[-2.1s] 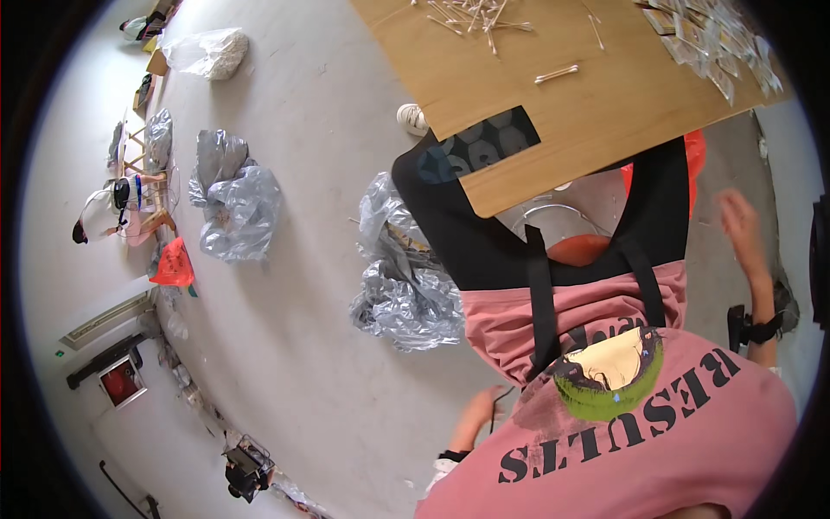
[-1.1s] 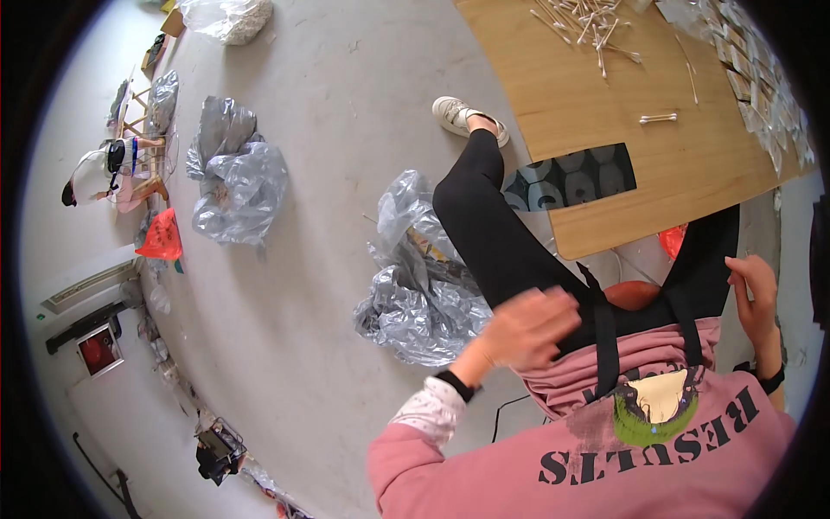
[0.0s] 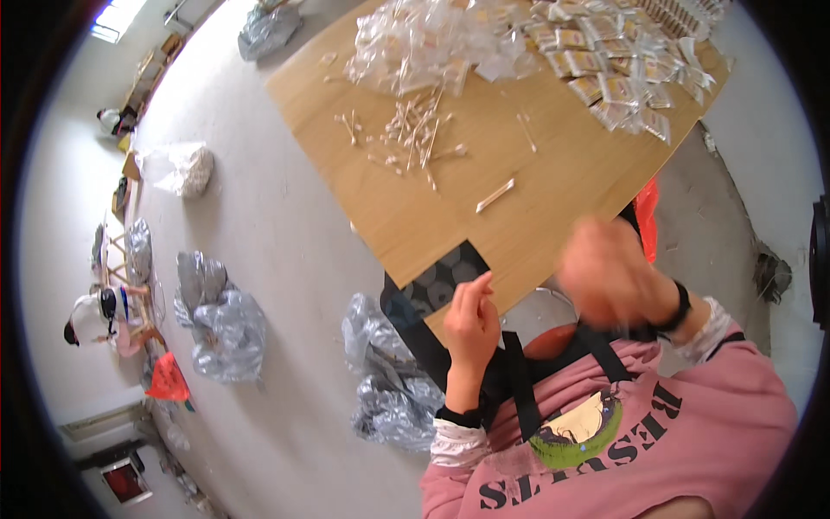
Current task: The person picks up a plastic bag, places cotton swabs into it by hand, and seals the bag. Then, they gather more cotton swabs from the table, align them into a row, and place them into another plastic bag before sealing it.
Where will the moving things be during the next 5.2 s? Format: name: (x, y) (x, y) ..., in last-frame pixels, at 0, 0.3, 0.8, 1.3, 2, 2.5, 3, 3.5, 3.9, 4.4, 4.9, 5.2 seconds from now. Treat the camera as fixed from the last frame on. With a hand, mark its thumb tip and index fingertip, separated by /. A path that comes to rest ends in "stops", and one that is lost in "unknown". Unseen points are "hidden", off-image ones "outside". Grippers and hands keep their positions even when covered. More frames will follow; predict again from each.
small clear plastic bag: (508, 61) (505, 57) (546, 98) (608, 146) (542, 290) (493, 338) (487, 323) (478, 340) (481, 342) (469, 351) (478, 346) (473, 358)
left hand: (482, 296)/(488, 275) (492, 291)/(494, 279) (495, 284)/(491, 277) (544, 220)/(541, 235) (519, 288)/(521, 285) (460, 325)/(465, 316) (472, 344)/(474, 337) (490, 346)/(495, 342) (505, 341)/(507, 348) (501, 338)/(503, 348) (498, 349)/(495, 359) (498, 361)/(462, 340)
right hand: (566, 279)/(549, 271) (536, 68)/(522, 49) (575, 130)/(565, 99) (624, 189)/(622, 150) (546, 299)/(552, 284) (513, 327)/(504, 315) (525, 305)/(520, 293) (499, 357)/(498, 343) (514, 338)/(512, 328) (514, 345)/(503, 337) (504, 331)/(500, 323) (496, 350)/(488, 341)

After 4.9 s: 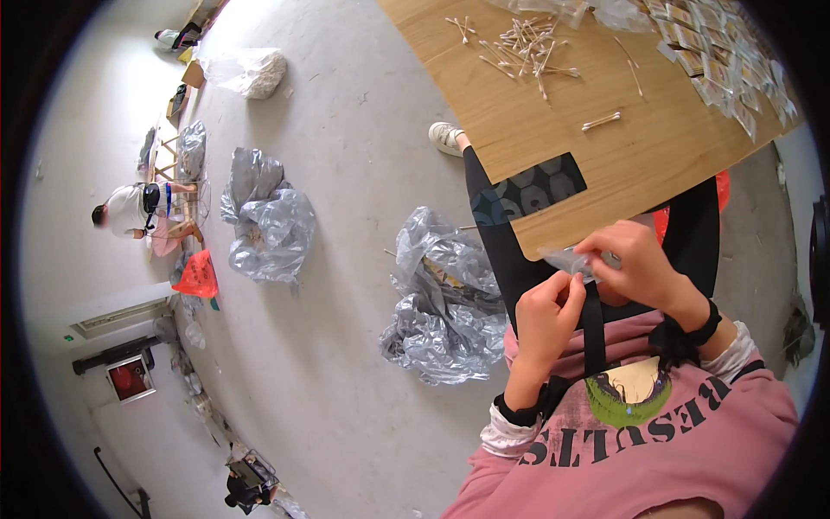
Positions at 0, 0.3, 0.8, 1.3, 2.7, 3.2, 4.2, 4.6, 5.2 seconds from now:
small clear plastic bag: (568, 262) (563, 273) (546, 285) (473, 218) (516, 203) (496, 210) stops
bunch of cotton swabs: (529, 52) (529, 52) (529, 52) (529, 52) (529, 52) (529, 52) (575, 97) (588, 119) (583, 129)
left hand: (576, 279)/(569, 291) (576, 290)/(553, 251) (567, 288)/(548, 260) (480, 225)/(463, 205) (535, 226)/(506, 163) (550, 230)/(505, 191) (578, 126)/(573, 97) (540, 131)/(520, 107) (552, 107)/(533, 96)
right hand: (589, 259)/(587, 250) (578, 277)/(571, 266) (558, 280)/(553, 270) (613, 254)/(605, 241) (620, 220)/(613, 205) (615, 137)/(605, 133) (643, 119)/(642, 114) (668, 156)/(668, 151) (609, 134)/(600, 127)

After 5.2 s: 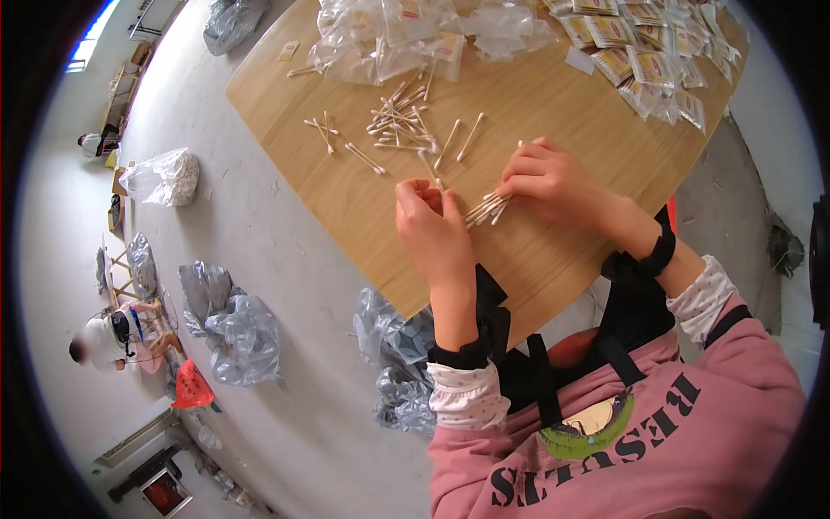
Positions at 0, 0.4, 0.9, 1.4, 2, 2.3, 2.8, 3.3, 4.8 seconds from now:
bunch of cotton swabs: (488, 208) (506, 216) (524, 194) (517, 200) (513, 219) (504, 231) (498, 201) (511, 228) (512, 223)
left hand: (448, 190)/(424, 185) (496, 213)/(482, 210) (516, 227)/(506, 204) (509, 227)/(490, 195) (556, 251)/(493, 217) (556, 260)/(494, 222) (546, 214)/(477, 180) (572, 251)/(500, 208) (563, 252)/(488, 201)
right hand: (519, 198)/(507, 195) (522, 216)/(505, 202) (528, 138)/(531, 118) (530, 198)/(513, 182) (567, 159)/(566, 157) (507, 209)/(498, 212) (583, 187)/(569, 181) (577, 183)/(562, 177) (534, 171)/(524, 162)

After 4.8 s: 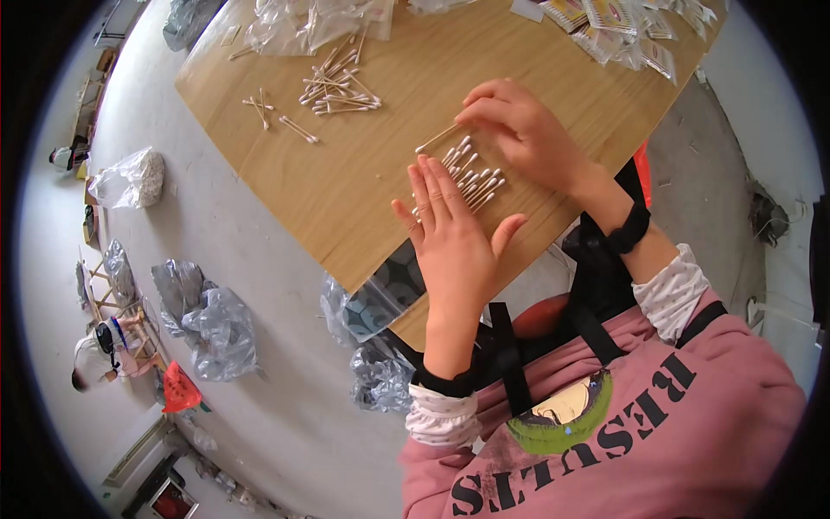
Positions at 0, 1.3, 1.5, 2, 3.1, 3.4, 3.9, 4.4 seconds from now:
single cotton swab: hidden hidden hidden hidden (470, 201) (488, 187) (670, 163) hidden
left hand: (522, 214)/(431, 163) (365, 228)/(362, 171) (380, 235)/(369, 178) (427, 230)/(371, 190) (555, 260)/(480, 212) (552, 259)/(480, 212) (525, 236)/(417, 174) (537, 228)/(432, 175)
right hand: (481, 126)/(469, 118) (506, 113)/(457, 114) (512, 126)/(458, 125) (550, 123)/(488, 116) (493, 196)/(495, 189) (515, 175)/(519, 166) (686, 164)/(688, 159) (534, 168)/(514, 164)

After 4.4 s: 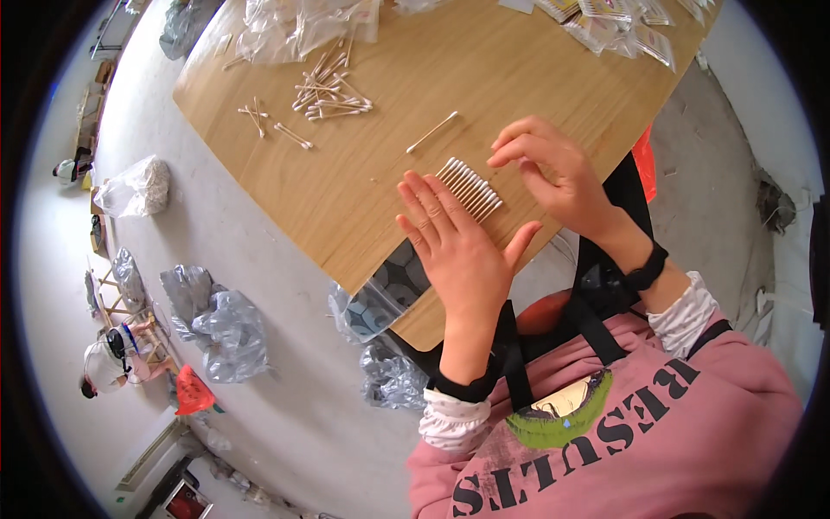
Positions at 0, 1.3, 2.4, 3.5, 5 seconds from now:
right hand: (527, 164)/(506, 162) (519, 181)/(517, 194) (520, 176)/(508, 191) (517, 184)/(516, 195) (516, 169)/(495, 178)

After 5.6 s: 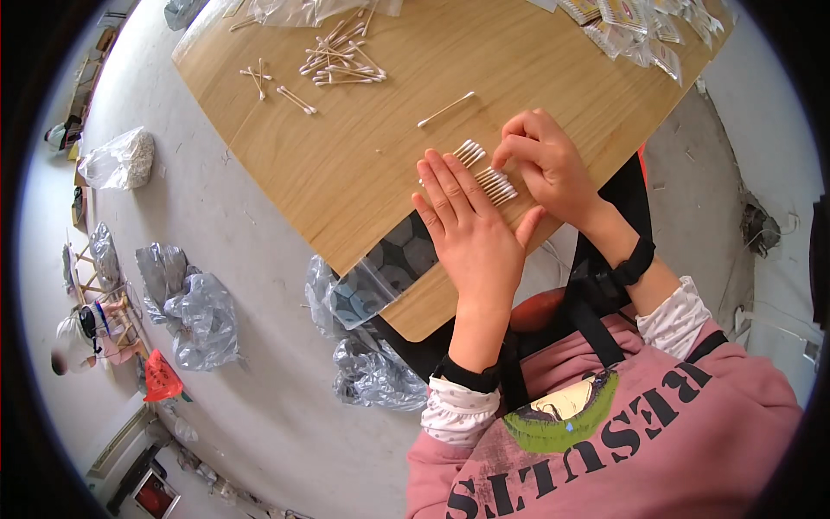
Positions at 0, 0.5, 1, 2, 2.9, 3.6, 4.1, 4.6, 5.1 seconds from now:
small clear plastic bag: (362, 295) (362, 295) (362, 295) (362, 295) (362, 295) (362, 295) (381, 273) (393, 269) (396, 266)
bunch of cotton swabs: (482, 191) hidden hidden (465, 211) (437, 229) (440, 226) (447, 222) (418, 245) (415, 246)
pair of cotton swabs: (459, 152) (459, 152) (463, 153) (433, 137) (451, 120) stops
right hand: (520, 157)/(502, 160) (507, 144)/(494, 150) (501, 147)/(493, 151) (462, 158)/(446, 118) (421, 190)/(384, 161) (421, 189)/(389, 156) (431, 180)/(397, 152) (402, 204)/(365, 179) (396, 206)/(364, 180)

